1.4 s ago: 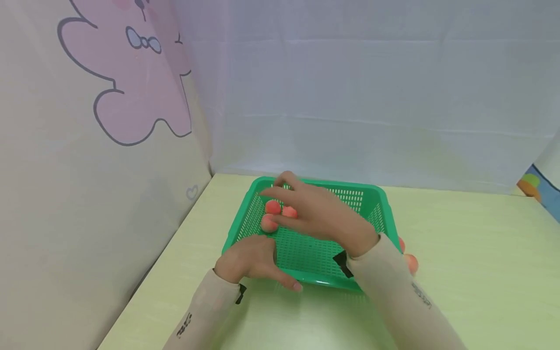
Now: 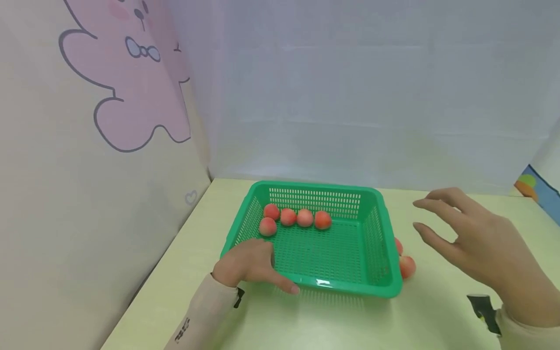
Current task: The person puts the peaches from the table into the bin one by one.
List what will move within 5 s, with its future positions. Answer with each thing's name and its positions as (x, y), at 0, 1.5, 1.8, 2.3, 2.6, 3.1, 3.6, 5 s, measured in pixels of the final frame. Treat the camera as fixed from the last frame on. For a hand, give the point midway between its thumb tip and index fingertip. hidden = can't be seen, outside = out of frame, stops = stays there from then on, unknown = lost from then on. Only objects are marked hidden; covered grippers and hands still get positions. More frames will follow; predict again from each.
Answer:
right hand: (415, 217) (402, 244) (398, 251) (399, 262) (398, 264) (399, 267) (395, 273) (400, 266)

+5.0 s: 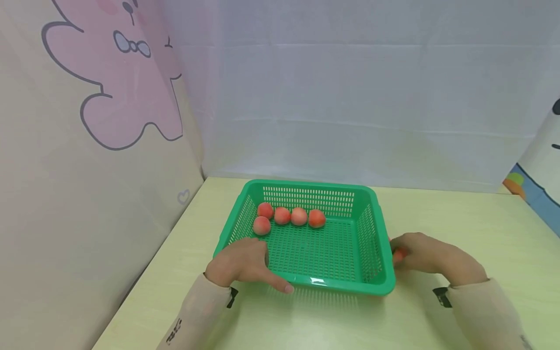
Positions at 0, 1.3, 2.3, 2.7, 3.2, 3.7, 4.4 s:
red-orange peach: (399, 257) (424, 226) (421, 231) (419, 235) (403, 238) (382, 237) (331, 219)
right hand: (393, 264) (414, 231) unknown

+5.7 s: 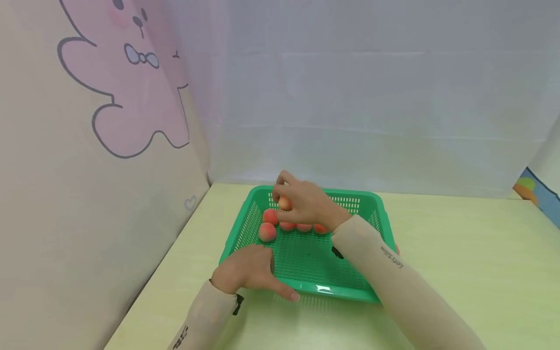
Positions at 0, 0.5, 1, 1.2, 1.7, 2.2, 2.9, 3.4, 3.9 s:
red-orange peach: (285, 203) (286, 213) (287, 225) (287, 226) (288, 228) (288, 229) stops
right hand: (278, 208) (279, 215) (283, 226) (284, 229) (285, 231) stops

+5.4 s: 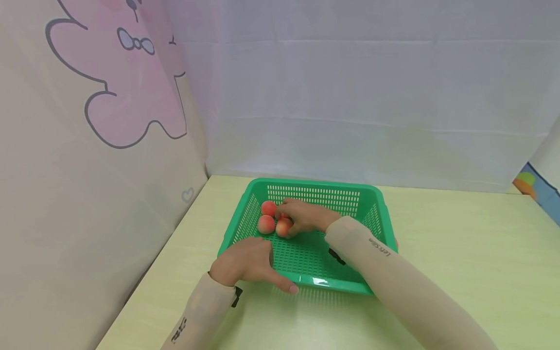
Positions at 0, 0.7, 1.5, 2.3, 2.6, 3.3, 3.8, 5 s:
right hand: (282, 229) (278, 219) (381, 190) (432, 204) (424, 208) (406, 223) (396, 234) (390, 242)

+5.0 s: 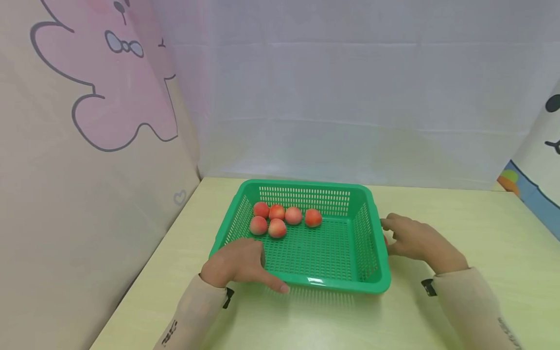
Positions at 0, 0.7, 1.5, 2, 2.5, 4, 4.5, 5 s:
red-orange peach: (386, 242) (386, 242) (387, 243) hidden hidden (397, 232) (398, 229) (400, 222)
right hand: (380, 240) (382, 244) (384, 248) (370, 251) unknown

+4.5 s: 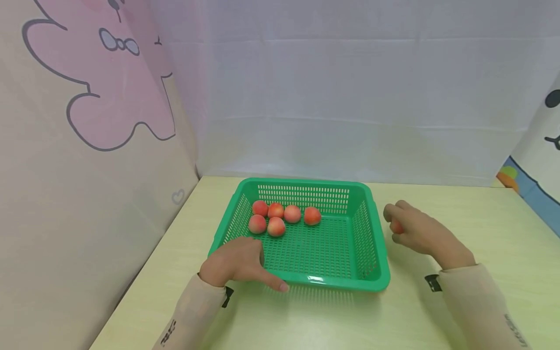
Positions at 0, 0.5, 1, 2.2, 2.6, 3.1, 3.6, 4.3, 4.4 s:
red-orange peach: (397, 227) (399, 220) (397, 215) (396, 215) (394, 214) (392, 213) (384, 217) (379, 217) (378, 217)
right hand: (391, 230) (394, 221) (386, 215) (384, 216) (381, 216) (382, 215) (377, 217) (370, 218) (370, 219)

